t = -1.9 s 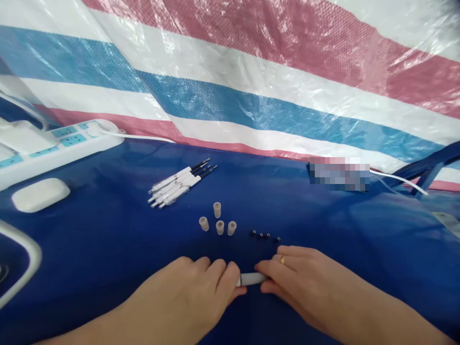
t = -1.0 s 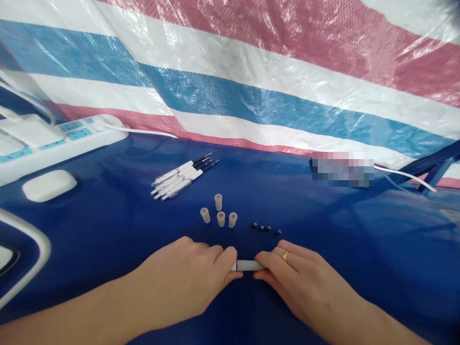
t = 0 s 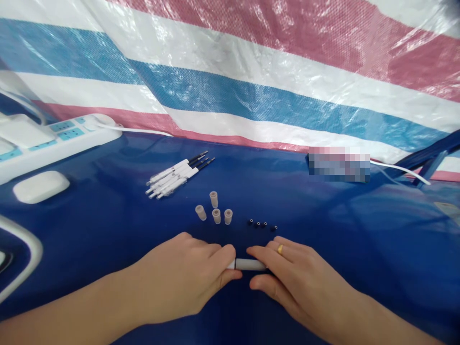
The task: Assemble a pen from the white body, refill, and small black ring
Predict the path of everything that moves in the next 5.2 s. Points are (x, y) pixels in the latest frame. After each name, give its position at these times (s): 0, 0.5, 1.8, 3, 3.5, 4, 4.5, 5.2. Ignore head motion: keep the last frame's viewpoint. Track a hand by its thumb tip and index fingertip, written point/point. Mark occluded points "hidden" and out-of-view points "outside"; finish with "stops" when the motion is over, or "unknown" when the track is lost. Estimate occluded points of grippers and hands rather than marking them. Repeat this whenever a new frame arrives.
white pen body with refill: (232, 264) (231, 269) (232, 260) (230, 257) (229, 258) (229, 257) (228, 258) (230, 254)
gray pen grip section: (249, 265) (248, 270) (249, 259) (248, 255) (247, 256) (248, 256) (247, 256) (246, 253)
left hand: (232, 268)/(219, 276) (233, 274)/(217, 289) (233, 264)/(225, 276) (229, 259)/(219, 270) (228, 261)/(218, 270) (227, 261)/(218, 270) (228, 263)/(220, 270) (229, 259)/(225, 263)
right hand: (255, 281)/(259, 278) (259, 277)/(248, 270) (262, 260)/(265, 274) (260, 263)/(257, 257) (259, 264)/(257, 262) (261, 268)/(255, 258) (258, 264)/(270, 268) (261, 258)/(255, 256)

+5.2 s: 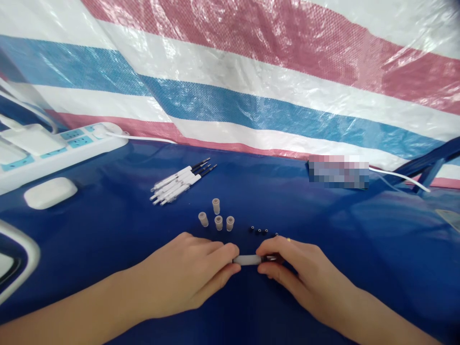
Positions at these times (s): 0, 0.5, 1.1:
white pen body with refill: (233, 261) (232, 265) (223, 260)
small black pen tip ring: (269, 258) (274, 261) (277, 251)
left hand: (231, 266)/(227, 270) (231, 269)/(228, 273) (224, 265)/(215, 275)
right hand: (263, 266)/(257, 263) (262, 271)/(268, 275) (274, 261)/(268, 254)

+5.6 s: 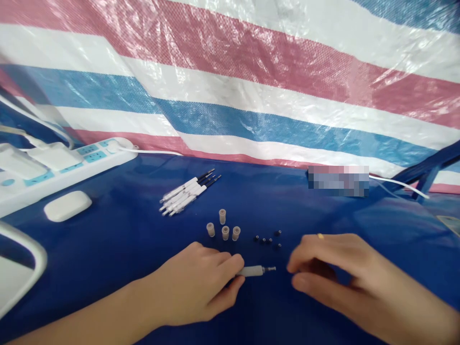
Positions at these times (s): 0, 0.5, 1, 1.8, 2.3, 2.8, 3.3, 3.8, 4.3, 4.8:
white pen body with refill: (236, 273) (236, 275) (235, 276) (243, 277) (240, 275) (236, 276) (245, 281) (249, 287) (243, 279) (242, 279)
gray pen grip section: (251, 271) (253, 276) (251, 274) (258, 275) (257, 273) (254, 274) (259, 279) (262, 285) (258, 277) (259, 277)
left hand: (236, 279)/(230, 285) (236, 278)/(233, 286) (228, 278)/(229, 287) (240, 278)/(238, 282) (239, 278)/(235, 283) (234, 278)/(230, 284) (243, 283)/(241, 283) (248, 293)/(243, 294) (239, 284)/(237, 290) (239, 285)/(237, 290)

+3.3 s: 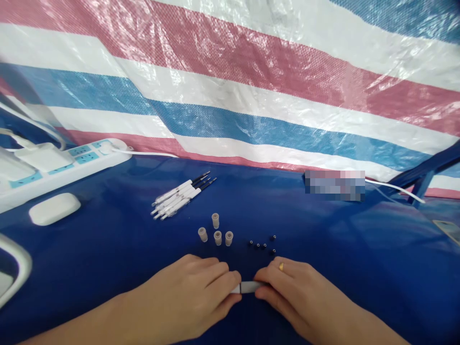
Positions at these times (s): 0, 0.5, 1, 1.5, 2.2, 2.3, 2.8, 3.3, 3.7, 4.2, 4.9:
white pen body with refill: (236, 288) (240, 295) (235, 286) (233, 287) (226, 280) (225, 280) (238, 290) (234, 291) (226, 297) stops
gray pen grip section: (251, 287) (253, 294) (250, 284) (251, 285) (266, 278) (268, 274) (257, 289) (256, 290) (254, 297) (256, 301) (260, 296)
left hand: (234, 291)/(232, 290) (238, 303)/(234, 302) (230, 292)/(228, 298) (229, 293)/(228, 299) (226, 286)/(223, 297) (228, 285)/(228, 293) (234, 294)/(239, 295) (234, 297)/(229, 310) (239, 303)/(228, 322) (238, 308)/(231, 328) (238, 304)/(234, 318)
right hand: (260, 291)/(254, 292) (274, 293)/(257, 301) (266, 287)/(262, 292) (267, 289)/(263, 294) (287, 279)/(285, 291) (284, 278)/(285, 288) (271, 303)/(254, 295) (259, 300)/(251, 288) (272, 313)/(249, 306) (258, 307)/(250, 309) (262, 306)/(252, 303)

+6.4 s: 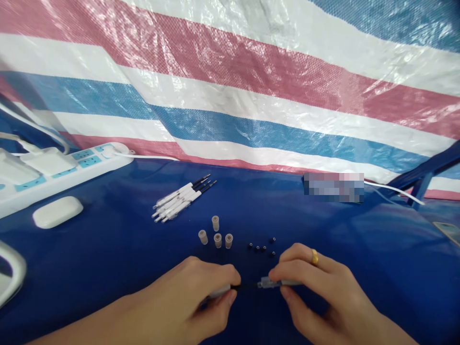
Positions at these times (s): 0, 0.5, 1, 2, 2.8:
white pen body with refill: (221, 289) (219, 289) (191, 264) (201, 212) (196, 197)
gray pen grip section: (279, 282) (310, 267) (292, 228) (292, 228) (283, 226)
left hand: (230, 294)/(222, 313) (229, 291)/(224, 309) (174, 255)/(200, 239) (202, 216)/(203, 211) (203, 210)/(202, 207)
right hand: (291, 287)/(270, 286) (311, 267)/(299, 268) (286, 230)/(286, 228) (286, 230)/(285, 233) (278, 233)/(273, 229)

